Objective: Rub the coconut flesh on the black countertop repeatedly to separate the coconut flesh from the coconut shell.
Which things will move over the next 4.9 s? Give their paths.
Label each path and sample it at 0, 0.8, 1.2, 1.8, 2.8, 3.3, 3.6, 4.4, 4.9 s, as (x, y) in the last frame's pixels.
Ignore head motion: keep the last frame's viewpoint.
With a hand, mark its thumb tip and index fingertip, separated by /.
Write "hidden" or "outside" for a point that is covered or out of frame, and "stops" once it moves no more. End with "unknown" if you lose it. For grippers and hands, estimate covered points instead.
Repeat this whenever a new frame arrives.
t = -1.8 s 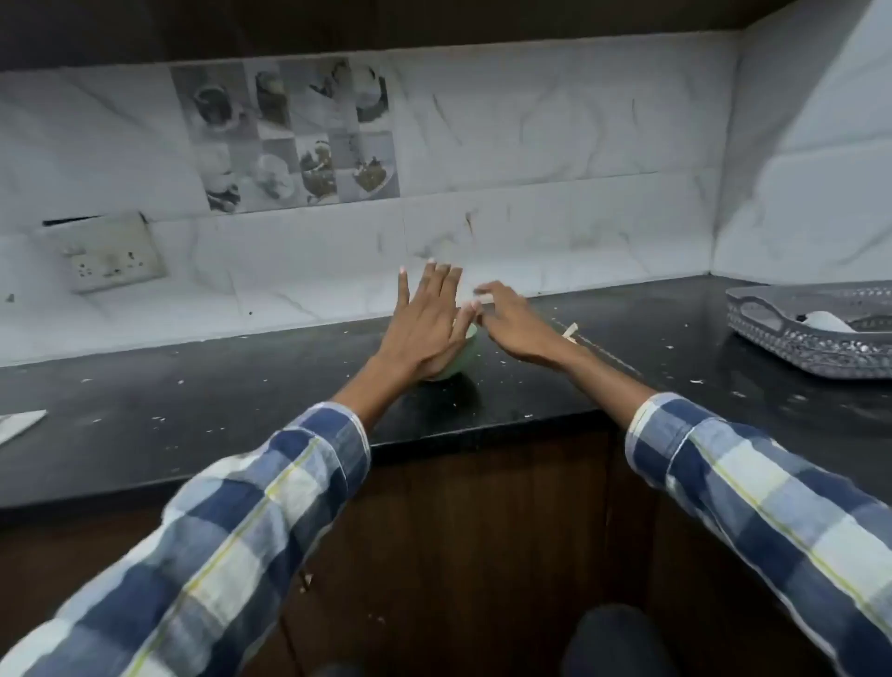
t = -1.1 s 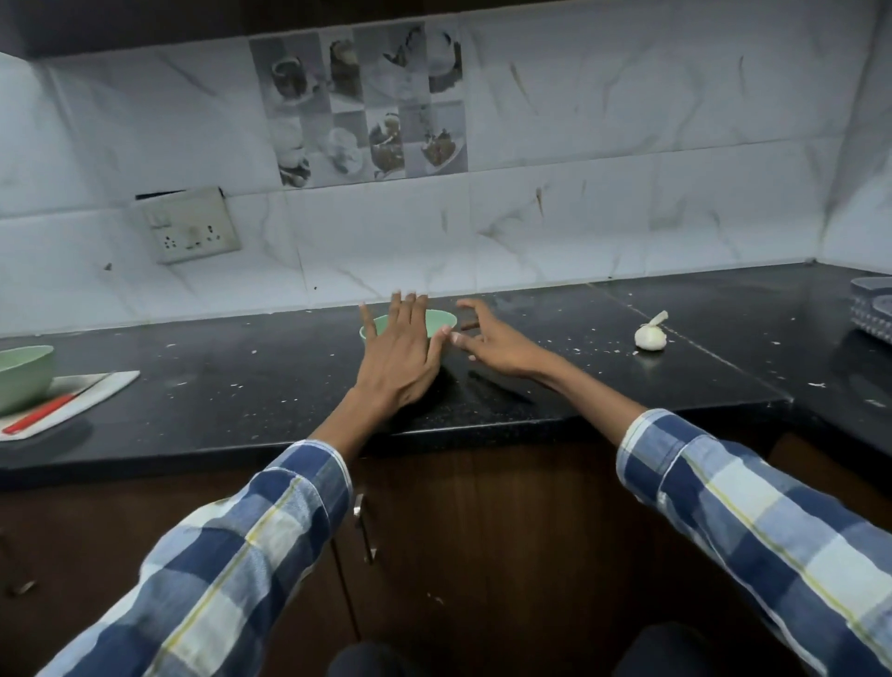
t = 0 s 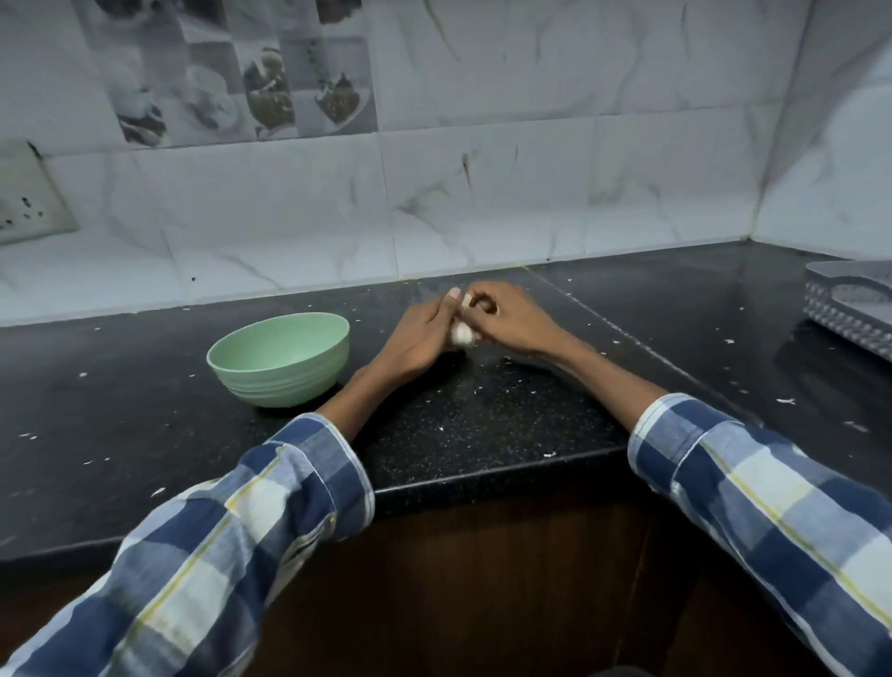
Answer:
white garlic bulb: (463, 331) (455, 315) (456, 311) (451, 304) (438, 314) (438, 309) (432, 304) stops
left hand: (455, 291)/(467, 327) (449, 281)/(464, 331) (446, 283)/(461, 327) (439, 271)/(466, 321) (425, 289)/(437, 309) (425, 283)/(433, 310) (413, 280)/(451, 313) (413, 281)/(445, 305) (412, 303)/(434, 308)
right hand: (456, 307)/(465, 319) (455, 293)/(460, 320) (453, 284)/(457, 298) (451, 284)/(460, 305) (464, 318)/(492, 339) (463, 288)/(480, 317) (429, 307)/(432, 309) (434, 302)/(441, 298) (433, 322)/(439, 296)

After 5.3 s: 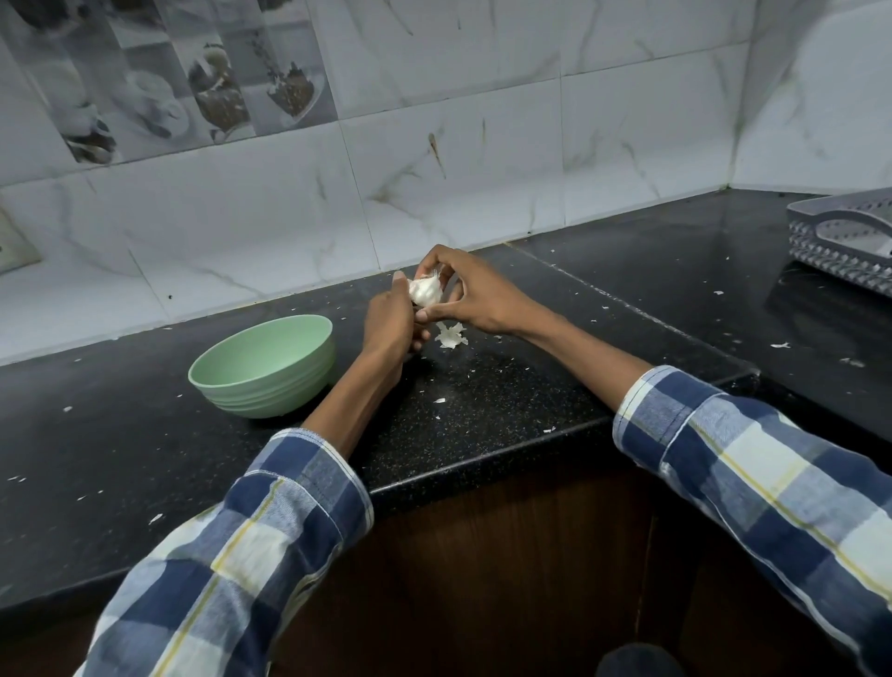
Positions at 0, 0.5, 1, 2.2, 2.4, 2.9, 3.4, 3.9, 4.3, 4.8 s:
white garlic bulb: (425, 290) (433, 292) (432, 290) (428, 284) (424, 279) (439, 280) (422, 281) (420, 276) (432, 267) (435, 266)
left hand: (394, 276)/(425, 306) (407, 262)/(428, 297) (399, 272)/(419, 306) (406, 258)/(443, 292) (404, 259)/(438, 294) (425, 252)/(442, 282) (398, 259)/(429, 274) (397, 257)/(419, 253) (419, 266)/(420, 264) (442, 263)/(427, 255)
right hand: (418, 316)/(424, 281) (418, 314)/(426, 279) (421, 311)/(423, 284) (420, 260)/(422, 291) (413, 263)/(409, 283) (422, 293)/(426, 287) (419, 291)/(415, 280) (418, 286)/(419, 275) (435, 265)/(430, 265) (446, 253)/(441, 269)

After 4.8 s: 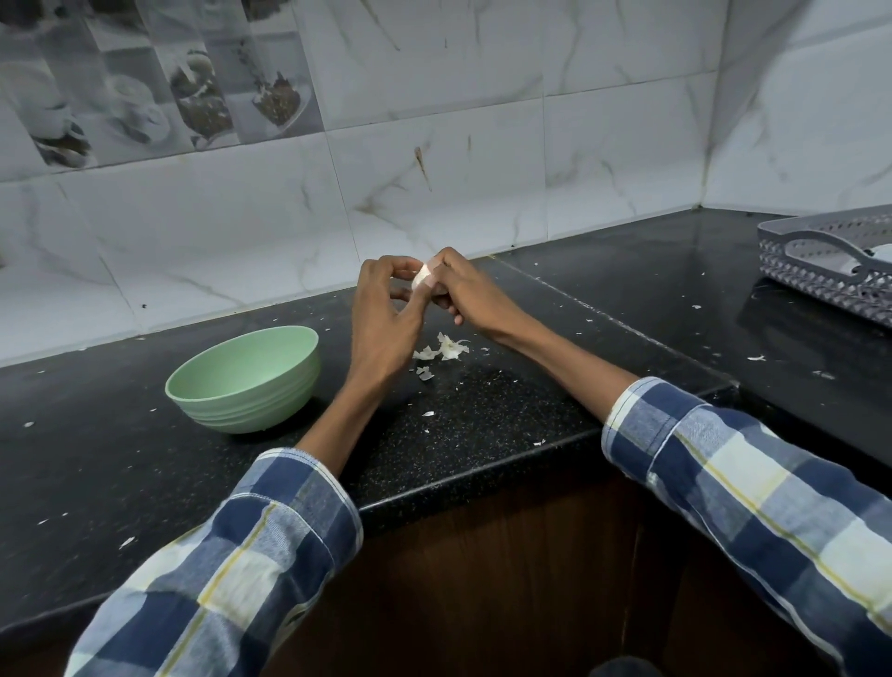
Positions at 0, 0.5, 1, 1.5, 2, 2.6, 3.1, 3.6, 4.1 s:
white garlic bulb: (424, 278) (436, 291) (431, 292) (425, 284) (424, 277) (432, 284) (425, 288) (425, 299) (421, 284)
left hand: (431, 275)/(416, 267) (443, 305)/(430, 264) (443, 293)/(419, 256) (400, 274)/(421, 297) (423, 266)/(411, 268) (448, 290)/(420, 265) (440, 294)/(413, 274) (433, 304)/(417, 291) (433, 292)/(421, 263)
right hand: (434, 265)/(430, 280) (435, 245)/(425, 301) (427, 270)/(421, 291) (424, 261)/(416, 284) (430, 255)/(424, 277) (435, 253)/(413, 278) (427, 260)/(410, 290) (427, 270)/(414, 301) (432, 256)/(404, 285)

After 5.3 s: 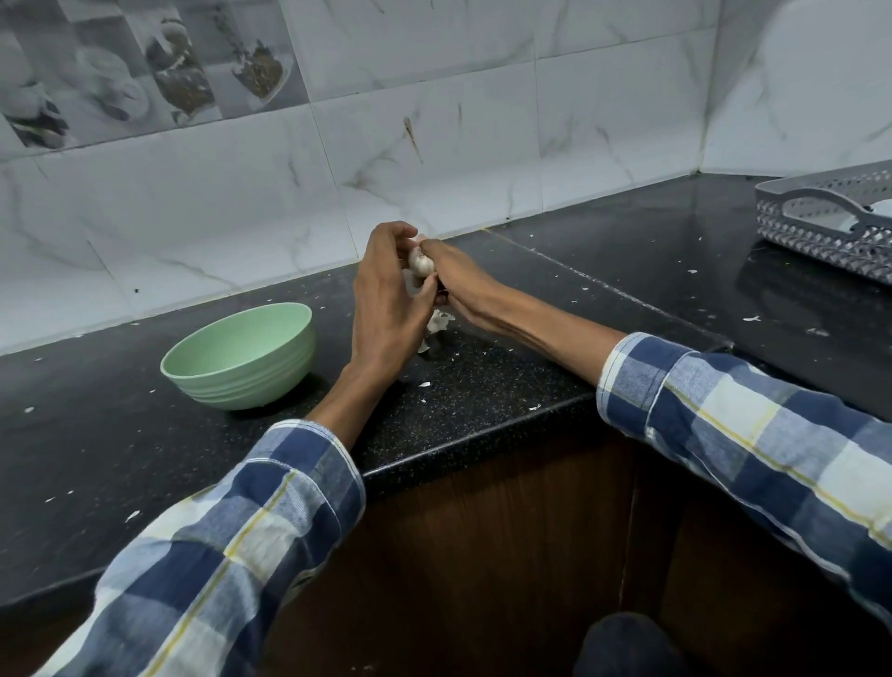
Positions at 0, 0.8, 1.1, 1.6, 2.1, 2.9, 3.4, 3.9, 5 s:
white garlic bulb: (420, 261) (418, 260) (417, 260) hidden hidden hidden (412, 269) hidden (429, 288)
left hand: (432, 275)/(408, 235) (429, 300)/(419, 263) (416, 296)/(416, 249) (421, 301)/(420, 259) (421, 296)/(413, 262) (419, 304)/(418, 261) (404, 301)/(408, 266) (404, 309)/(412, 267) (411, 295)/(413, 282)
right hand: (424, 240)/(407, 263) (421, 263)/(401, 284) (424, 231)/(389, 263) (410, 263)/(390, 277) (409, 252)/(392, 269) (407, 251)/(390, 266) (421, 251)/(402, 278) (420, 276)/(406, 285) (427, 264)/(426, 291)

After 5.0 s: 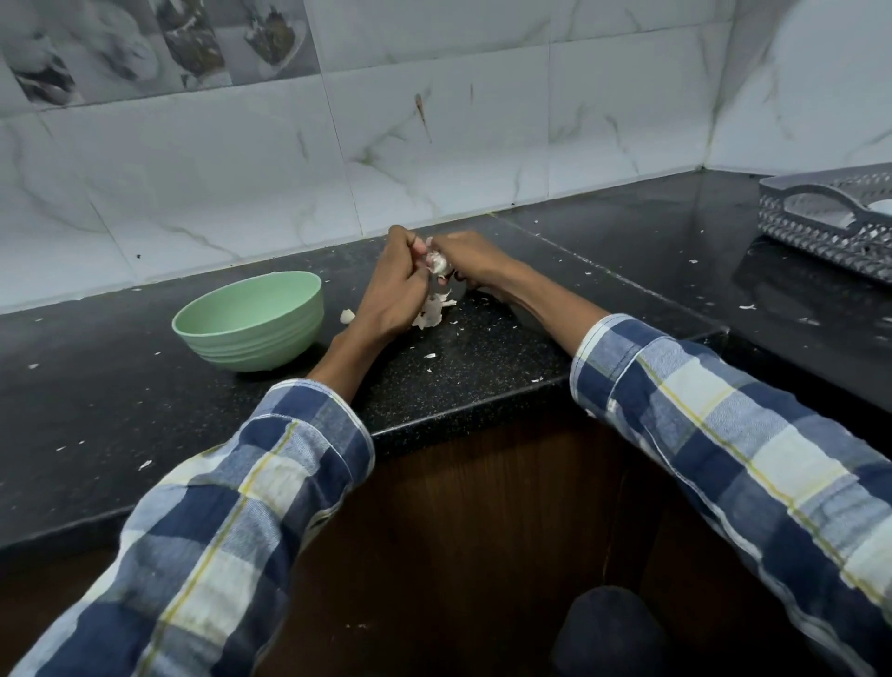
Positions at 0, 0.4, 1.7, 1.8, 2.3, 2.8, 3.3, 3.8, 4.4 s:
white garlic bulb: (436, 262) (410, 240) (399, 235) (400, 234) (412, 248) (407, 242) (401, 235) (407, 227) (397, 225)
left hand: (418, 268)/(421, 255) (389, 227)/(394, 239) (380, 218)/(386, 226) (376, 218)/(388, 228) (385, 240)/(393, 246) (393, 221)/(397, 242) (389, 212)/(396, 235) (390, 204)/(399, 224) (374, 211)/(391, 230)
right hand: (435, 239)/(433, 267) (418, 236)/(417, 230) (399, 206)/(410, 230) (403, 204)/(408, 229) (424, 231)/(413, 246) (402, 216)/(412, 236) (404, 217)/(409, 244) (416, 207)/(416, 246) (409, 208)/(404, 246)

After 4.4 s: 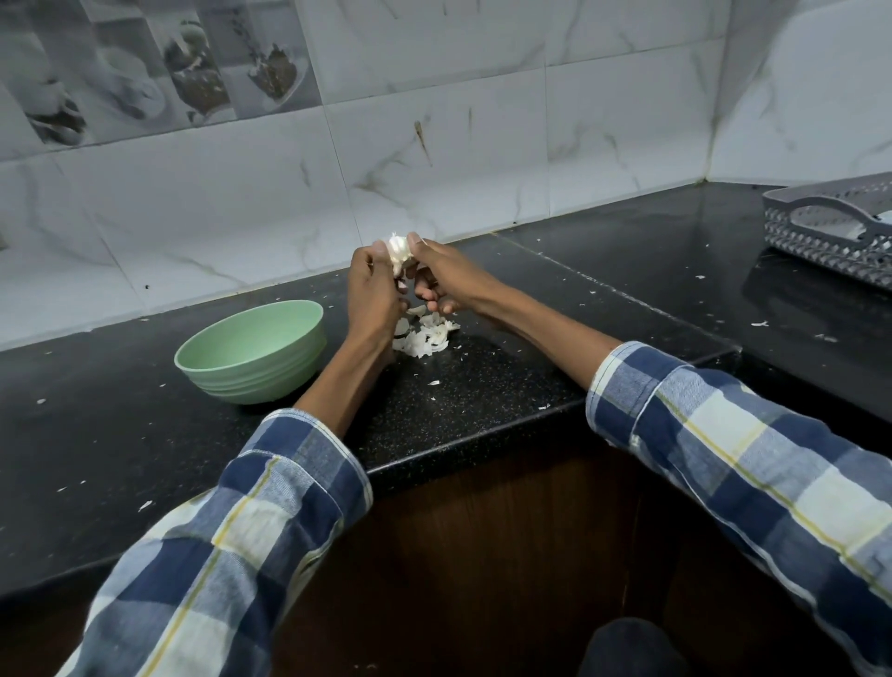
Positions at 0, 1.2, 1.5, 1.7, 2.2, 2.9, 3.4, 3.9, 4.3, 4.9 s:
white garlic bulb: (399, 253) (399, 266) (415, 273) (417, 276) (418, 271) (411, 273) stops
left hand: (376, 239)/(393, 257) (385, 248)/(388, 268) (399, 270)/(401, 275) (401, 272)/(406, 277) (407, 249)/(405, 267) (400, 256)/(400, 266) (395, 251)/(396, 265) (384, 271)/(388, 267) (399, 246)/(396, 262) (379, 268)/(384, 266)
right hand: (411, 236)/(406, 273) (400, 247)/(386, 273) (422, 251)/(427, 287) (426, 257)/(432, 289) (404, 244)/(422, 265) (405, 247)/(384, 262) (404, 242)/(420, 269) (406, 247)/(419, 267) (410, 238)/(395, 253) (408, 244)/(397, 258)

